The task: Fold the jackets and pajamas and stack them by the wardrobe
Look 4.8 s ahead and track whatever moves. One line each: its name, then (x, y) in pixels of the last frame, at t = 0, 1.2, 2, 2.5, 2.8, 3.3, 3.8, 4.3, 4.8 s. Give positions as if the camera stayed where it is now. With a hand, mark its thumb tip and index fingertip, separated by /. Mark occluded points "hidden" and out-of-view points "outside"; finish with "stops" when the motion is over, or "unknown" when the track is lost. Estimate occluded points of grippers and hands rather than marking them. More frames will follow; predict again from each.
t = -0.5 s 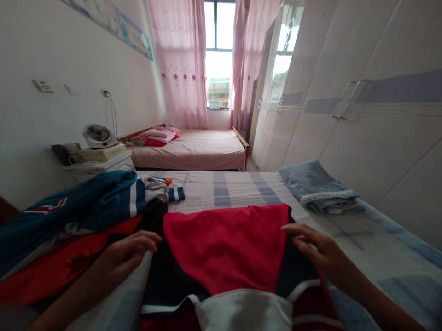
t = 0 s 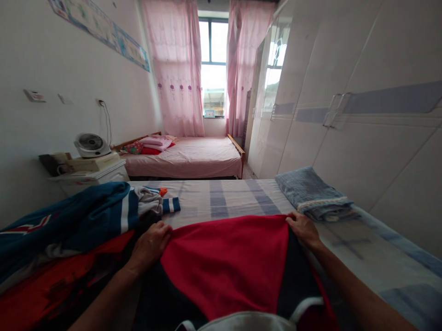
red and black jacket: (231, 271) (228, 275) (286, 269) (283, 269) (300, 255) (322, 173) (315, 182) (307, 187) (307, 187)
left hand: (171, 232)/(172, 237) (173, 257)/(172, 238) (303, 319)/(302, 287) (291, 321)/(296, 299) (256, 279)/(269, 263) unknown
right hand: (288, 218)/(286, 222) (229, 289)/(225, 252) (316, 263)/(302, 253) (314, 274)/(296, 255) (314, 248)/(301, 229) (339, 157)/(335, 155) (316, 188)/(313, 183) (250, 235)/(245, 229) (250, 235)/(245, 227)

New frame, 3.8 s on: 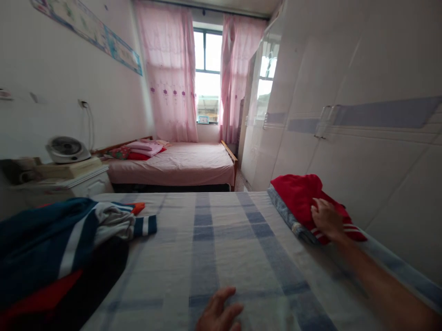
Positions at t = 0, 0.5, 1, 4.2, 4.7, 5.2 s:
red and black jacket: (312, 202) (307, 218) stops
teal varsity jacket with grey sleeves: (59, 241) (59, 241) (59, 241) (212, 320) (211, 302) (248, 267)
right hand: (312, 206)/(309, 200) (238, 266)/(232, 256) (238, 266)/(233, 254) (235, 245)/(232, 224) (215, 219)/(213, 219) (336, 211)/(324, 216)

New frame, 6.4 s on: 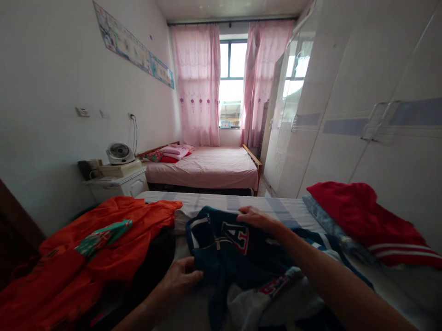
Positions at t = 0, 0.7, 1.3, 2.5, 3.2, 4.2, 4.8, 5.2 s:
teal varsity jacket with grey sleeves: (259, 262) (279, 262) (264, 266) (249, 285) (240, 251) (239, 268) (241, 287) (243, 302)
left hand: (210, 275)/(210, 273) (250, 279)/(253, 240) (179, 232)/(178, 218) (189, 280)/(195, 263) (208, 209)/(208, 206) (178, 201)/(177, 192) (191, 275)/(193, 290) (197, 275)/(192, 268)
right hand: (237, 221)/(241, 222) (300, 256)/(289, 231) (325, 256)/(309, 248) (360, 296)/(344, 287) (283, 210)/(283, 213) (290, 267)/(284, 247) (309, 287)/(305, 274) outside

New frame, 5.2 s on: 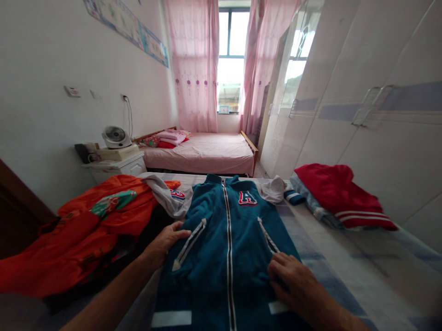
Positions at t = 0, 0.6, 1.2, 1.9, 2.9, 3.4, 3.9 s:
teal varsity jacket with grey sleeves: (228, 248) (234, 249) (232, 251) (227, 227) (230, 235) (228, 231) (229, 229)
left hand: (192, 231)/(188, 228) (187, 259)/(187, 255) (171, 213)/(161, 208) (164, 173)/(169, 165) (207, 266)/(218, 267) (214, 223)/(216, 212) unknown
right hand: (278, 279)/(274, 281) (302, 269)/(299, 253) (281, 245)/(272, 230) (243, 235)/(236, 226) (230, 233)/(229, 237) (241, 198)/(237, 195) (224, 223)/(222, 208)

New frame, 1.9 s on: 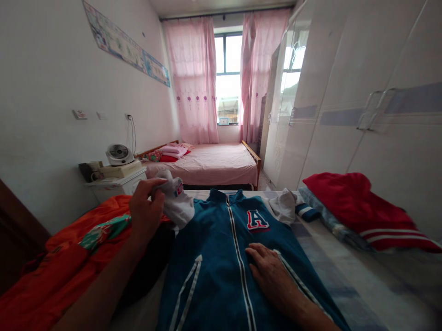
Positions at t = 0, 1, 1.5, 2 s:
teal varsity jacket with grey sleeves: (235, 257) (240, 266) (236, 264) (237, 260)
left hand: (162, 196)/(169, 186) (214, 313)/(227, 313) (220, 251)/(222, 236) unknown
right hand: (255, 265)/(245, 252) (239, 264)/(238, 269) (250, 225)/(245, 222) (231, 253)/(228, 233)

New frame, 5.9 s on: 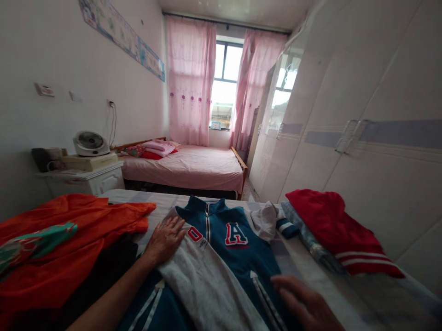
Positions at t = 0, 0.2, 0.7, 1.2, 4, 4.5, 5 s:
teal varsity jacket with grey sleeves: (214, 267) (217, 260) (219, 252) (219, 254) (215, 276) (209, 264) (208, 264)
left hand: (184, 230)/(185, 221) (182, 232)/(185, 224) (181, 233)/(184, 223) (182, 233)/(184, 222) (181, 320)/(195, 294) (182, 223)/(184, 212) (180, 199)/(183, 207)

